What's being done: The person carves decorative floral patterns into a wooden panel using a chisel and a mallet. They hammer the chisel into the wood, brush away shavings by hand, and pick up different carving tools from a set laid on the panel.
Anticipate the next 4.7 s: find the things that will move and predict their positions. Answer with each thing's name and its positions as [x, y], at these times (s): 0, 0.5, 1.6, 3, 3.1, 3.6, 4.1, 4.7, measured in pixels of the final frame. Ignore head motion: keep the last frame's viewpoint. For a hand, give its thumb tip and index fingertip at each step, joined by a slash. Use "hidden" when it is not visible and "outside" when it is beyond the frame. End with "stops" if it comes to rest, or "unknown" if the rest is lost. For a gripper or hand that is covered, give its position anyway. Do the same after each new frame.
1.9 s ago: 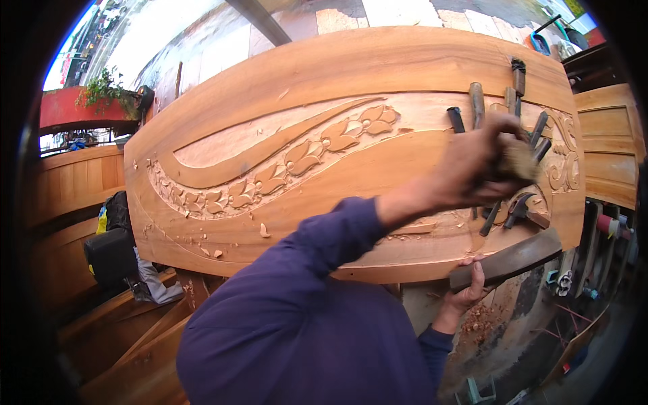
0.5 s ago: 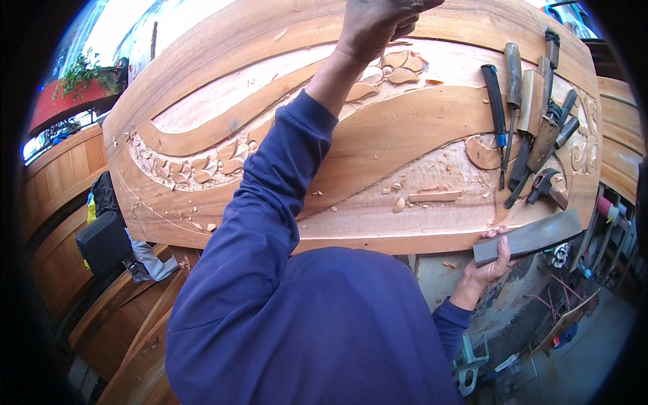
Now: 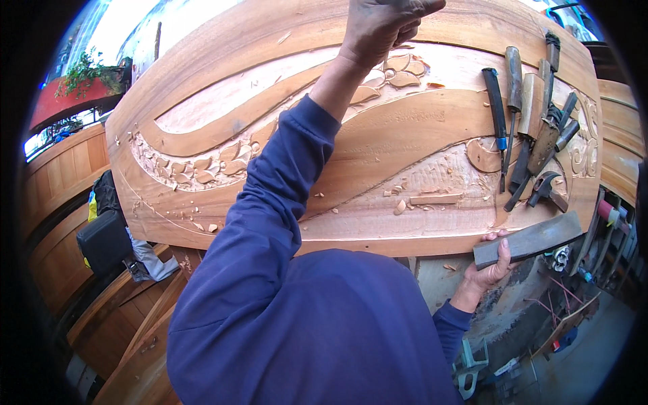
dark wooden block mallet: [530, 240] [530, 240] [439, 19] [519, 56] [454, 19] [516, 146] [498, 200] [498, 197]
narrow chisel with round wooden handle: hidden [390, 5] [391, 20] [397, 26] [397, 26] [379, 7] [422, 29] [415, 29]
left hand: outside/[413, 10] outside/[406, 5] [431, 29]/[427, 27] [438, 28]/[425, 35] [441, 35]/[427, 39] outside/[410, 6] [459, 11]/[453, 20] [449, 10]/[439, 18]
right hand: [503, 242]/[517, 229] [503, 242]/[515, 230] [502, 98]/[491, 25] [533, 91]/[543, 38] [503, 95]/[513, 34] [460, 195]/[508, 169] [445, 230]/[480, 213] [443, 230]/[484, 212]

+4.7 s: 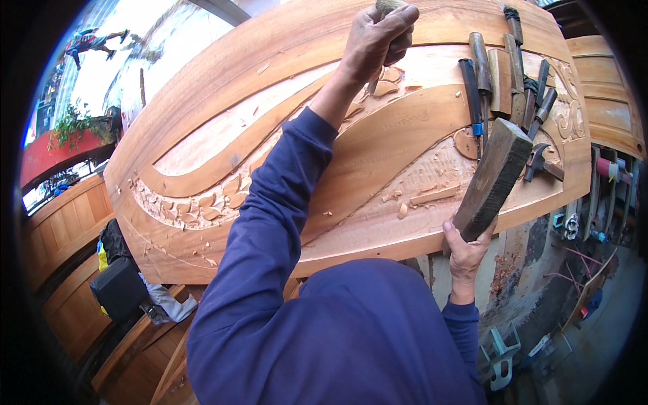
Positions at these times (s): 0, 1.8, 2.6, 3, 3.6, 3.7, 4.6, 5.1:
dark wooden block mallet: [493, 180] [415, 36] [506, 99] [502, 95] [522, 111] [529, 119] [555, 115] hidden
narrow chisel with round wooden handle: [383, 38] hidden [378, 40] [395, 39] [378, 27] [383, 30] [367, 33] [373, 43]
left hand: [409, 13]/[402, 22] [410, 49]/[410, 47] [413, 26]/[395, 33] [433, 38]/[410, 42] [409, 16]/[395, 19] [409, 19]/[395, 24] [403, 18]/[389, 37] [405, 35]/[394, 52]
right hand: [448, 223]/[483, 198] [475, 110]/[464, 50] [479, 146]/[490, 115] [473, 144]/[480, 109] [493, 170]/[513, 140] [491, 182]/[516, 149] [501, 182]/[544, 149] [566, 115]/[612, 106]

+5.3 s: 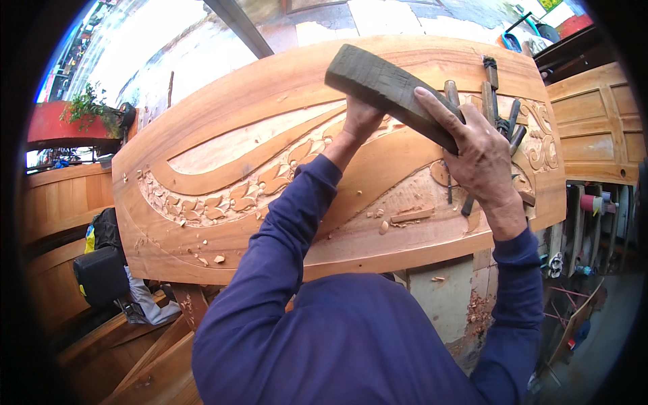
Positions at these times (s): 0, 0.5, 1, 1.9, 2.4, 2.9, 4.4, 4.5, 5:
dark wooden block mallet: [395, 93] [418, 193] [402, 221] [404, 217] [399, 221] [401, 219] [483, 272] [477, 271] [405, 222]
narrow chisel with round wooden handle: [335, 99] [248, 137] [272, 201] [265, 193] [269, 195] [311, 184] [501, 153] stops
left hand: [398, 92]/[392, 87] [259, 128]/[256, 125] [291, 191]/[276, 171] [281, 185]/[271, 173] [285, 189]/[277, 180] [323, 176]/[326, 158] [491, 130]/[487, 98] [437, 133]/[439, 108] [261, 200]/[236, 184]
right hand: [451, 130]/[433, 86] [424, 231]/[439, 199] [423, 249]/[431, 223] [426, 237]/[438, 218] [417, 244]/[438, 222] [415, 241]/[440, 212] [467, 293]/[483, 280] [454, 291]/[479, 277] [425, 252]/[431, 225]

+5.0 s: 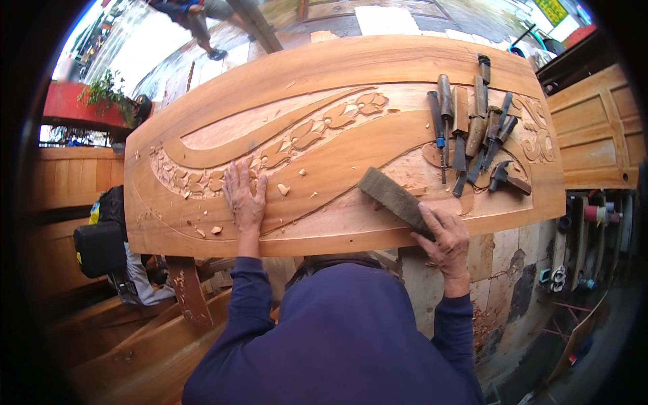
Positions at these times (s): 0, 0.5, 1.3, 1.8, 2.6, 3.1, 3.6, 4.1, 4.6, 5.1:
dark wooden block mallet: [398, 202] [405, 199] [406, 205] [400, 202] [405, 207] [396, 206] [400, 211] [402, 206] [406, 203] [486, 195]
wide flat chisel with brown wooden handle: [471, 148] [471, 148] [471, 148] [471, 148] [471, 148] [471, 148] [485, 160] [429, 88] [388, 109] [414, 120]
left hand: [263, 179]/[241, 163] [275, 187]/[256, 165] [448, 149]/[460, 113] [477, 134]/[480, 113] [497, 123]/[488, 102] [498, 146]/[482, 107] [511, 166]/[500, 136] [469, 112]/[450, 63] [419, 121]/[403, 93] [444, 147]/[437, 121]
right hand: [419, 236]/[424, 205] [424, 213]/[445, 191] [435, 208]/[450, 196] [430, 208]/[445, 196] [428, 210]/[440, 197] [425, 213]/[437, 201] [427, 215]/[437, 204] [433, 213]/[442, 206] [433, 231]/[443, 194] [464, 227]/[480, 210]

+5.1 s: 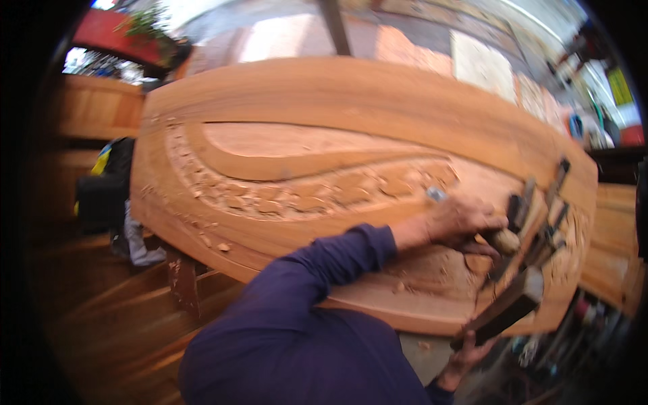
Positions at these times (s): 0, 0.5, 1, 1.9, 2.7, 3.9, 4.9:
dark wooden block mallet: [501, 309] [517, 318] [526, 317] [529, 309] [530, 264] [566, 272] [560, 262]
wide flat chisel with brown wooden handle: [478, 223] [491, 223] [503, 214] [499, 214] [499, 210] [500, 199] [502, 194]
left hand: [490, 257]/[497, 226] [505, 259]/[504, 230] [520, 252]/[515, 221] [522, 252]/[514, 220] [522, 247]/[517, 218] [528, 238]/[519, 208] [527, 230]/[520, 201]
right hand: [468, 332]/[489, 315] [478, 328]/[494, 319] [488, 324]/[502, 316] [491, 318]/[507, 310] [495, 284]/[525, 278] [528, 273]/[556, 270] [520, 275]/[552, 272]

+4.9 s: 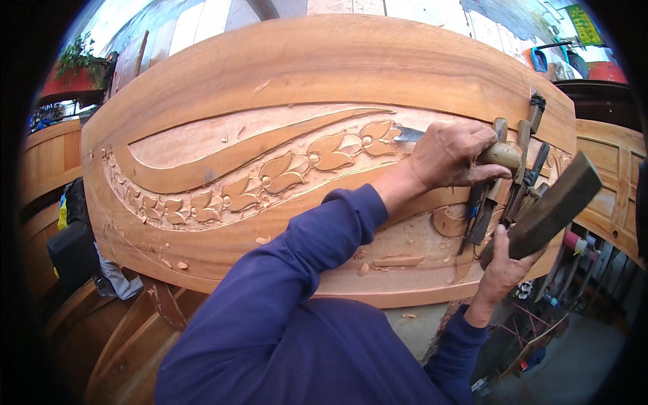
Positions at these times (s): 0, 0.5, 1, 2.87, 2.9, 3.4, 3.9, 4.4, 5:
dark wooden block mallet: [545, 213] [541, 199] [522, 199] [477, 272] [478, 271] [526, 270] [568, 239] [566, 171] [552, 121]
wide flat chisel with brown wooden handle: [464, 147] [461, 158] [456, 162] [348, 175] [347, 177] [463, 177] [466, 123] stops
left hand: [501, 183]/[489, 149] [492, 195]/[486, 153] [486, 200]/[481, 159] [386, 196]/[388, 146] [391, 202]/[396, 152] [499, 196]/[498, 154] [511, 132]/[496, 94] [509, 128]/[494, 97] [507, 124]/[491, 96]
right hand: [500, 230]/[536, 223] [497, 227]/[527, 219] [478, 230]/[516, 222] [427, 279]/[451, 270] [426, 278]/[452, 270] [478, 283]/[505, 270] [527, 251]/[559, 238] [537, 188]/[558, 172] [527, 160]/[545, 125]

